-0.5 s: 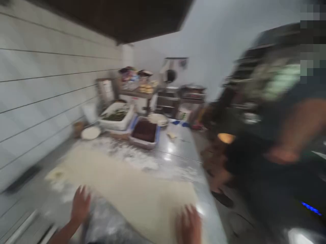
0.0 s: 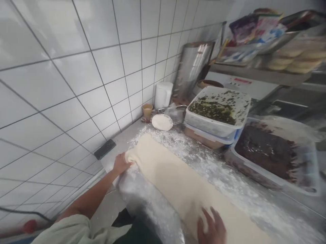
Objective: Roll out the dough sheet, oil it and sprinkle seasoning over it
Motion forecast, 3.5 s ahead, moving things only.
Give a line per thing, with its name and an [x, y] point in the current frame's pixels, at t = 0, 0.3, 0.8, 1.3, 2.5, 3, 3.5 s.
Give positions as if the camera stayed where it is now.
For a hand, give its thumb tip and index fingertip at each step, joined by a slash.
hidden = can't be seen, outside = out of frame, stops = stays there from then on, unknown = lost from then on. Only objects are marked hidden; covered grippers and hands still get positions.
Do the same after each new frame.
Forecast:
long dough sheet: [191, 195] [206, 208] [206, 209] [207, 213] [213, 215] stops
wooden-handled cleaver: hidden [149, 119] [149, 119] [149, 119] [159, 122] [136, 130] [130, 145]
white flour bowl: [162, 122] [162, 122] [162, 122] [162, 122] [176, 128] [173, 132] [173, 132]
left hand: [131, 162]/[125, 154] [129, 153]/[132, 144] [126, 153]/[131, 144] [130, 149]/[134, 142] [150, 119]/[148, 118] [131, 133]/[128, 134] [118, 167]/[117, 168]

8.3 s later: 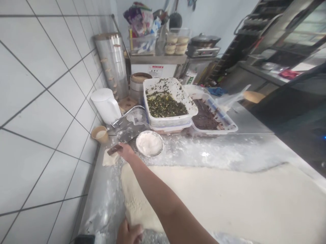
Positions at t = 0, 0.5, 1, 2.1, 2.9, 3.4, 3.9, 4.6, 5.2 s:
long dough sheet: [219, 200] [233, 205] [237, 224] [237, 224] [237, 224] [237, 224] outside outside outside
left hand: [141, 223]/[137, 221] [138, 229]/[134, 221] [123, 200]/[118, 191] [149, 208]/[143, 189] [220, 217]/[215, 200] [156, 152]/[152, 149] [235, 160]/[223, 153] outside outside
right hand: [119, 141]/[120, 144] [145, 151]/[145, 145] [165, 162]/[165, 161] [296, 215]/[281, 202] [259, 192]/[244, 183] [228, 204]/[216, 196] outside outside outside

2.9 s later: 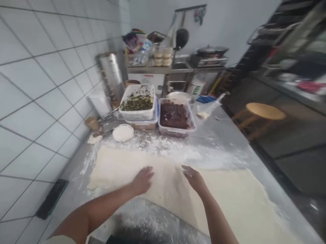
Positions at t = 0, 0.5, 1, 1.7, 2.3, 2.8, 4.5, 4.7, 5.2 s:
long dough sheet: [176, 188] [176, 188] [160, 185] [211, 206] [205, 208] [168, 187] [141, 165] [146, 168] [146, 168]
left hand: [152, 184]/[155, 175] [125, 136]/[123, 134] [164, 141]/[163, 139] outside outside [254, 234]/[271, 236] [87, 174]/[87, 175] [86, 172]/[85, 171] [129, 176]/[133, 163]
right hand: [185, 172]/[181, 167] [155, 173]/[151, 168] [210, 222]/[204, 219] outside outside outside/[290, 239] [100, 182]/[93, 170] [88, 190]/[88, 173] [160, 164]/[167, 158]

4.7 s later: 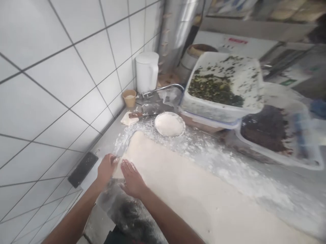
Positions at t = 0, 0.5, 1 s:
left hand: [117, 160]/[116, 156] [170, 188]/[179, 175] [165, 176]/[171, 164]
right hand: [119, 183]/[121, 163] [219, 191]/[233, 188] [210, 210]/[219, 196]

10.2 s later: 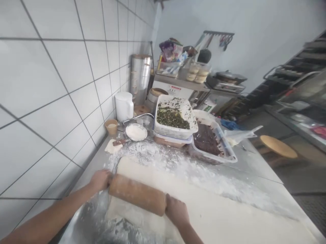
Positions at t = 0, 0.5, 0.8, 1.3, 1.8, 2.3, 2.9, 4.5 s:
wooden rolling pin: [138, 195] [138, 184] [122, 236] [158, 202] [161, 179] outside [187, 182] [214, 188]
left hand: [107, 179]/[109, 177] [111, 174]/[109, 173] [90, 214]/[91, 210] [130, 184]/[131, 184] [137, 169]/[137, 167] outside/[112, 241] [161, 167]/[159, 169] [189, 168]/[181, 171]
right hand: [169, 202]/[166, 197] [166, 195]/[166, 193] outside [196, 221]/[193, 217] [192, 193]/[190, 191] outside [223, 198]/[220, 195] [254, 203]/[249, 200]

